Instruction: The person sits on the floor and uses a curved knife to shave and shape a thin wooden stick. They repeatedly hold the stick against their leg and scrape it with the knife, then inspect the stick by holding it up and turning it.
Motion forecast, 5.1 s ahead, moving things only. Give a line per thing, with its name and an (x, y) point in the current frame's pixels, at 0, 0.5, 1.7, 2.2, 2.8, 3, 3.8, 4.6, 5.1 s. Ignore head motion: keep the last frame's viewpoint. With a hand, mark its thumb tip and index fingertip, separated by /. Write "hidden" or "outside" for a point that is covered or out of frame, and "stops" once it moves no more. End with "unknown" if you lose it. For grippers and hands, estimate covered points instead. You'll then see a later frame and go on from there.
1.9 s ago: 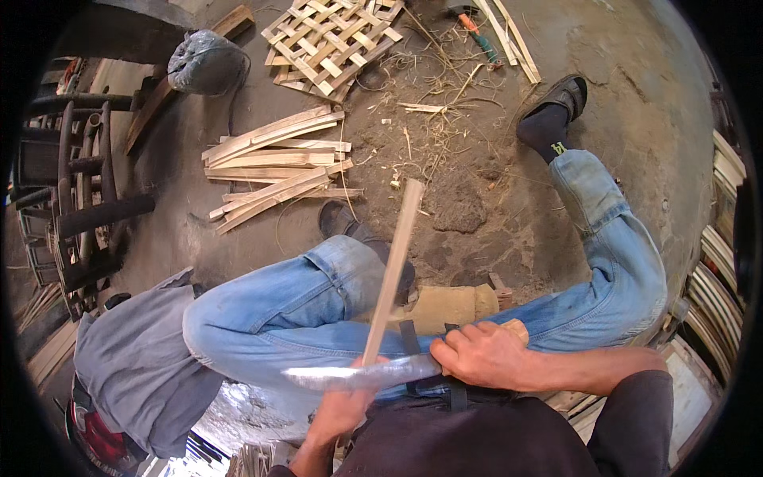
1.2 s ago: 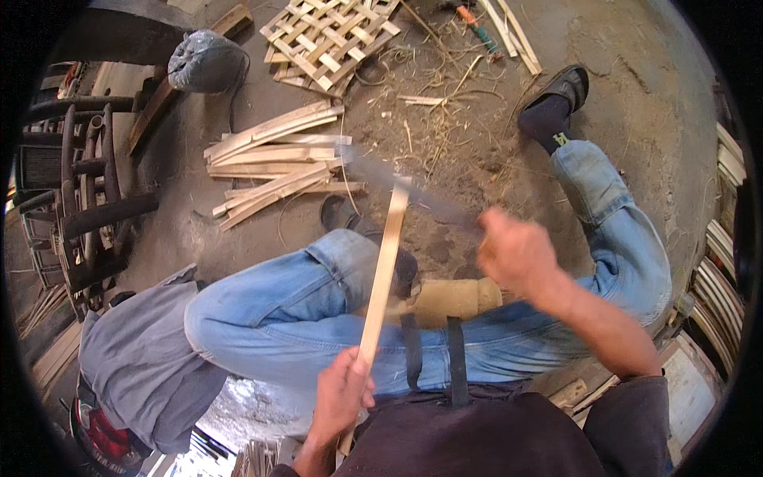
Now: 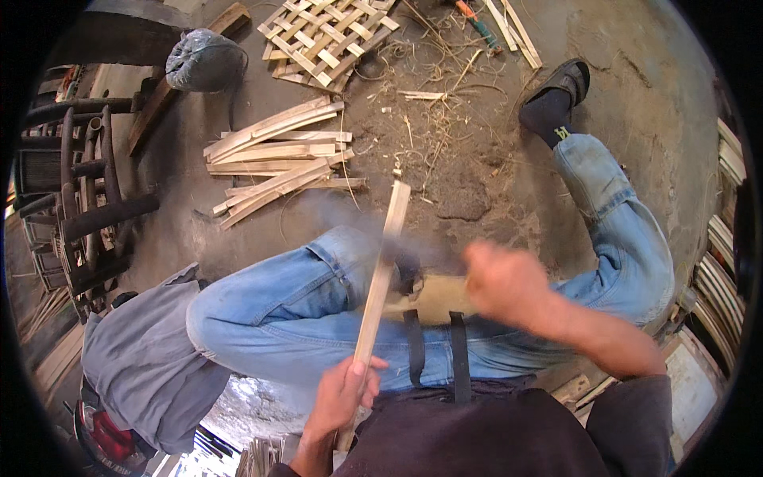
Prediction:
curved knife with wooden handle: (432, 254) (468, 194) (428, 286) (499, 158) (517, 73) (574, 32) (600, 122) (471, 136) (459, 150)
thin pale wooden strip: (379, 286) (384, 288) (375, 309) (386, 294) (483, 47) (541, 10) (514, 28) stops
flat brownish wooden strip: (267, 120) (267, 120) (267, 120) (267, 120) (267, 120) (267, 120) (272, 125) (354, 122) (446, 178)
left hand: (361, 364)/(381, 372) (366, 369)/(384, 366) (364, 355)/(382, 339) (370, 333)/(397, 327) (380, 159)/(385, 152) (408, 160)/(408, 155) (276, 127)/(279, 121) (371, 133)/(369, 123) (408, 249)/(363, 202)
right hand: (472, 276)/(478, 267) (497, 247)/(506, 232) (477, 299)/(480, 293) (498, 215)/(509, 194) (496, 120)/(509, 113) (547, 55)/(560, 47) (592, 173)/(597, 168) (446, 150)/(444, 157) (422, 162)/(422, 164)

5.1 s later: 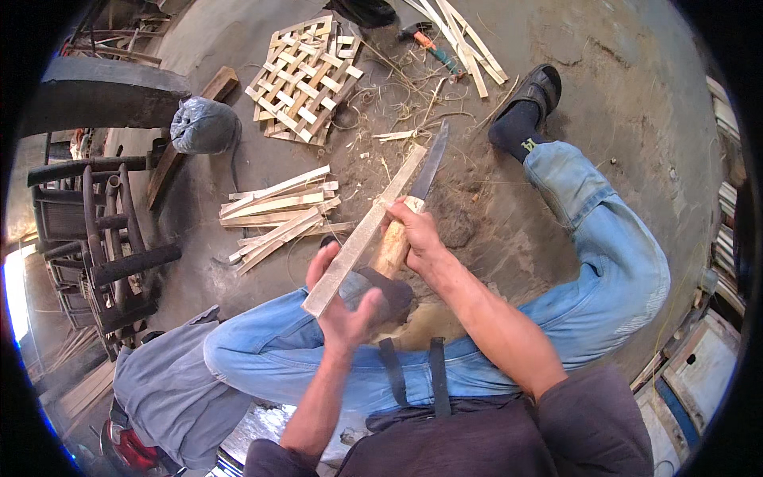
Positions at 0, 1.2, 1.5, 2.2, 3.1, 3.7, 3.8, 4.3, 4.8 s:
curved knife with wooden handle: (421, 185) (361, 196) (362, 195) (357, 220) (320, 220) (328, 219) (374, 209) (396, 198) (335, 220)
flat brownish wooden strip: (367, 227) (311, 187) (319, 185) (302, 191) (316, 194) (327, 195) (330, 196) (329, 195) (324, 200)
left hand: (369, 284)/(327, 250) (265, 195)/(257, 179) (262, 201)/(254, 194) (266, 216)/(261, 213) (253, 237)/(249, 235) (271, 244)/(263, 247) (270, 240)/(266, 245) (264, 240)/(258, 241) (239, 238)/(234, 236)
right hand: (387, 203)/(389, 204) (367, 264)/(395, 226) (371, 263)/(393, 231) (377, 252)/(384, 233) (355, 266)/(362, 245) (373, 258)/(376, 237) (379, 249)/(384, 228) (395, 246)/(404, 233) (369, 262)/(374, 241)

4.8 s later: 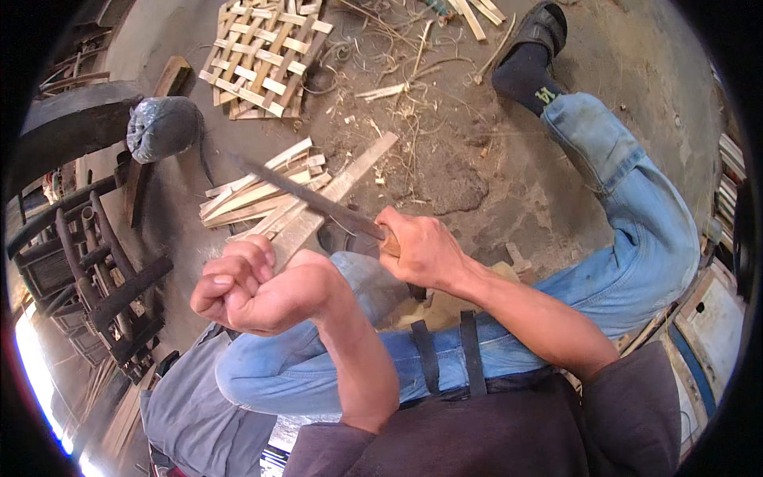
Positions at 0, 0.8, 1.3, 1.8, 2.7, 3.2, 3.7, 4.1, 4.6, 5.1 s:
curved knife with wooden handle: (334, 212) (356, 191) (414, 138) (331, 144) (369, 182) (325, 212) (379, 190) (298, 231) (389, 190) (368, 178)
flat brownish wooden strip: (320, 206) (323, 207) (376, 221) (330, 198) (311, 212) (317, 225) (325, 216) (312, 217) (328, 216) (326, 212)
left hand: (223, 280)/(216, 280) (220, 282)/(215, 284) (342, 404)/(330, 389) (218, 184)/(235, 171) (239, 249)/(242, 220) (247, 274)/(222, 266) (247, 266)/(228, 271) (225, 273)/(213, 281) (266, 288)/(239, 291) (257, 287)/(241, 292)
right hand: (382, 256)/(384, 229) (386, 240)/(391, 219) (377, 159)/(365, 173) (350, 251)/(343, 212) (389, 255)/(408, 210) (363, 286)/(375, 234) (386, 233)/(384, 212) (388, 241)/(394, 237) (407, 228)/(406, 206) (394, 213)/(397, 194)

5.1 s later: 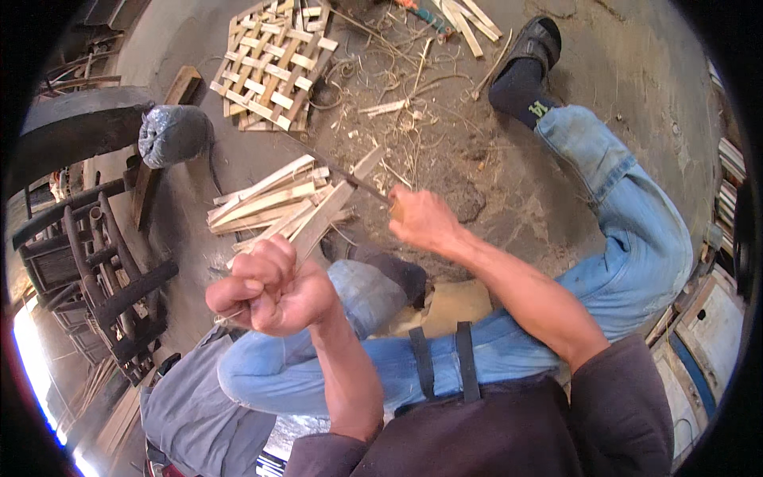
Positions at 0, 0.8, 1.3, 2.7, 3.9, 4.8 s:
curved knife with wooden handle: (365, 187) (382, 175) (412, 161) (314, 227) (384, 176) (410, 164)
flat brownish wooden strip: (322, 217) (292, 265) (273, 273) (288, 223) (278, 245) (312, 272)
left hand: (259, 284)/(244, 287) (188, 437)/(192, 437) (182, 369)/(181, 376) (198, 289)/(193, 292) (159, 353)/(157, 364) (264, 354)/(255, 351)
right hand: (390, 221)/(393, 203) (401, 212)/(406, 194) (408, 193)/(418, 178) (360, 252)/(365, 233) (406, 213)/(411, 198) (388, 187)/(390, 194)

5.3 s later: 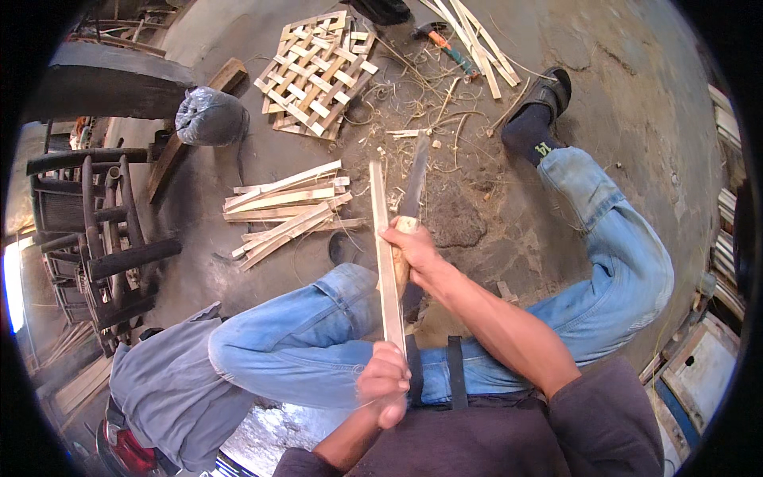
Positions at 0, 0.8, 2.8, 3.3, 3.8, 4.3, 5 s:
curved knife with wooden handle: (411, 200) (469, 213) (425, 243) (360, 368) (403, 287) (425, 227) (402, 318)
flat brownish wooden strip: (387, 268) (376, 287) (396, 321) (369, 309) (378, 314) (380, 319) (371, 309)
left hand: (394, 403)/(389, 381) (378, 306)/(395, 295) (383, 359)/(399, 373) (361, 352)/(383, 357) (367, 341)/(389, 360) (369, 359)/(387, 377) (373, 355)/(386, 362)
right hand: (380, 228)/(385, 226) (457, 252)/(468, 243) (469, 271)/(476, 258) (425, 353)/(429, 346) (448, 317)/(445, 301) (464, 278)/(464, 263) (449, 321)/(448, 310)

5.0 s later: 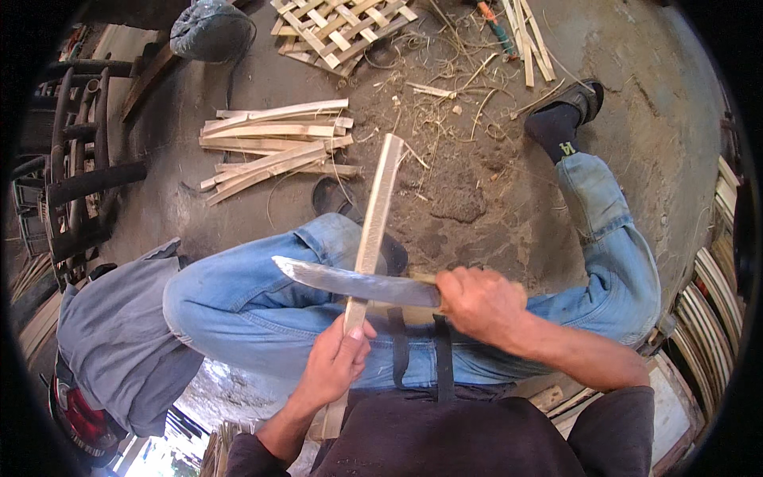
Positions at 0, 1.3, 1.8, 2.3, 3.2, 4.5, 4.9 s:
curved knife with wooden handle: (393, 290) (390, 327) (435, 199) (498, 55) (437, 194) (421, 169) (469, 164)
flat brownish wooden strip: (362, 274) (382, 293) (384, 292) (444, 78) (369, 116) (296, 174) (304, 131)
left hand: (359, 329)/(370, 337) (352, 324)/(385, 345) (360, 321)/(388, 337) (396, 135)/(380, 115) (331, 115)/(311, 101) (180, 229)/(144, 214) (239, 152)/(193, 133)
right hand: (445, 302)/(447, 290) (453, 319)/(459, 308) (491, 215)/(502, 200) (434, 99)/(449, 88) (416, 239)/(426, 207) (419, 205)/(424, 193) (448, 192)/(458, 182)

